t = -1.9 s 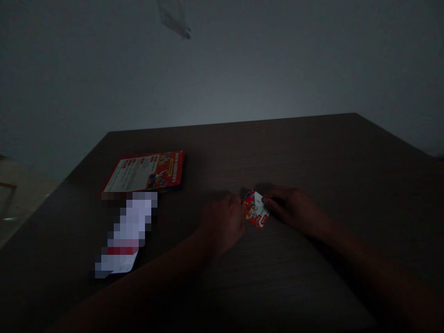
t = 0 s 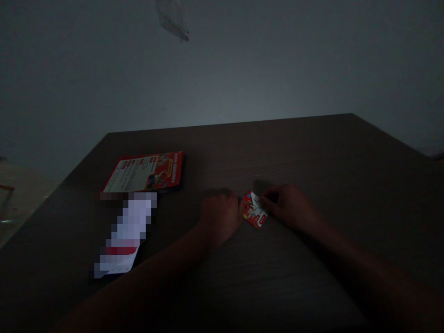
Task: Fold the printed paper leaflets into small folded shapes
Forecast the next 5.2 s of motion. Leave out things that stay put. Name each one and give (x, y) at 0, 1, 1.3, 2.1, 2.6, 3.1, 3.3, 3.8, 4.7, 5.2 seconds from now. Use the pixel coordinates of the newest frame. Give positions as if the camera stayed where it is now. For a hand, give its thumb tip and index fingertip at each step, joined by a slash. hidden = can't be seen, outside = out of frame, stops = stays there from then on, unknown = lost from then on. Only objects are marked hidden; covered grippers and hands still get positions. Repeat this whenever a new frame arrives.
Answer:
left hand: (244, 202)/(233, 205) (251, 203)/(249, 196) (251, 203)/(249, 196) (251, 205)/(250, 196) (251, 205)/(250, 197) (249, 205)/(252, 195) (247, 205)/(251, 194) (242, 205)/(242, 197) (253, 214)/(254, 213) (252, 218)/(257, 212)

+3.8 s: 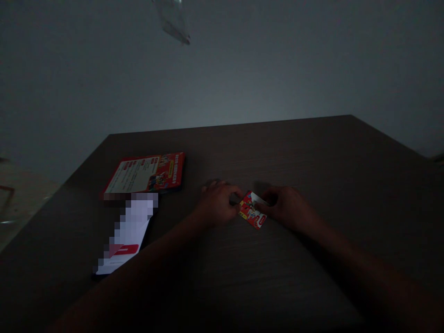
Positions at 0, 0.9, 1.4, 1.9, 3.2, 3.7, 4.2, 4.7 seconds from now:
left hand: (242, 206)/(242, 198) (252, 214)/(254, 214) (252, 218)/(257, 212) (252, 217)/(256, 215) (252, 217)/(254, 215) (253, 217)/(254, 215) (252, 218)/(254, 215) (267, 229)/(256, 215)
right hand: (257, 204)/(262, 204) (256, 204)/(261, 203) (259, 204)/(261, 202) (262, 204)/(263, 199) (268, 204)/(267, 196) (270, 204)/(271, 199) (275, 204)/(273, 200) (276, 205)/(272, 199)

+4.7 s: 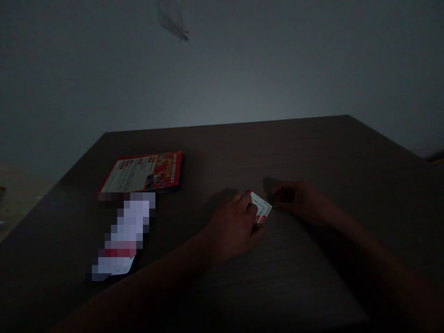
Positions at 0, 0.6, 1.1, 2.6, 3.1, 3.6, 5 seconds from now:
small folded red and white printed leaflet: (259, 207) (260, 206) (259, 204) (256, 197) (263, 193) (260, 197) (255, 202)
left hand: (266, 229)/(255, 215) (262, 224)/(254, 216) (262, 219)/(252, 217) (257, 216)/(249, 206) (251, 209)/(250, 209) (246, 209)/(247, 191) (249, 213)/(251, 208)
right hand: (276, 204)/(272, 198) (275, 203)/(272, 199) (276, 208)/(270, 202) (265, 205)/(263, 205) (272, 193)/(267, 175) (270, 194)/(267, 176) (268, 211)/(259, 206)

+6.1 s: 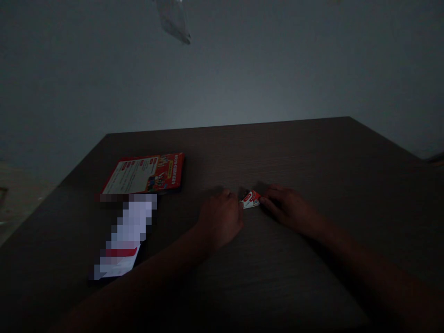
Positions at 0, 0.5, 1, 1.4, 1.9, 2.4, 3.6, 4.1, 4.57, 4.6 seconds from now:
left hand: (241, 205)/(236, 208) (242, 204)/(234, 206) (244, 203)/(234, 206) (244, 203)/(234, 206) (249, 205)/(235, 204) (252, 205)/(235, 205) (238, 208)/(231, 212) (238, 208)/(236, 206) (247, 206)/(252, 200) (247, 206)/(252, 199)

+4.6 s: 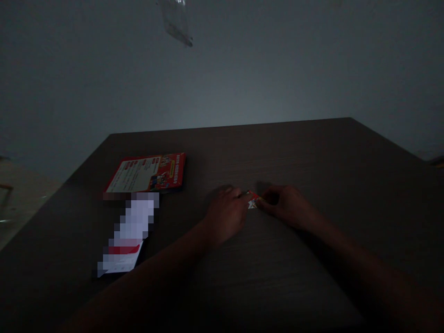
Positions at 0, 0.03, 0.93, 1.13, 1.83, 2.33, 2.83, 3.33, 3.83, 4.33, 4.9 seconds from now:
right hand: (259, 202)/(262, 204) (259, 202)/(262, 203) (270, 202)/(269, 199) (272, 202)/(270, 201) (274, 203)/(273, 199) (273, 203)/(270, 202) (272, 201)/(270, 204) (271, 197)/(269, 201) (270, 194)/(269, 198) (267, 193)/(268, 197) (265, 196)/(265, 199)

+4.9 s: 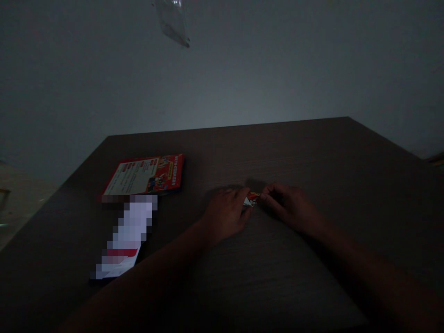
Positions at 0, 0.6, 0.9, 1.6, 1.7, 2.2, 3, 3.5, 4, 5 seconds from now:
small folded red and white printed leaflet: (250, 199) (250, 201) (249, 197) (256, 201) (259, 200) (267, 200) (259, 203) (255, 196) (256, 197) (256, 202)
left hand: (251, 208)/(250, 192) (242, 203)/(248, 193) (241, 198)/(245, 197) (245, 201)/(255, 188) (246, 200)/(252, 187) (258, 208)/(261, 202) (265, 218)/(257, 213) (260, 209)/(259, 204) (260, 210)/(259, 204) (261, 210)/(253, 213)
right hand: (263, 197)/(263, 200) (261, 200)/(260, 202) (262, 204)/(258, 192) (259, 211)/(250, 201) (261, 210)/(251, 199) (265, 214)/(259, 207) (260, 228)/(259, 224) (262, 218)/(257, 204) (269, 202)/(261, 191) (269, 198)/(265, 200)

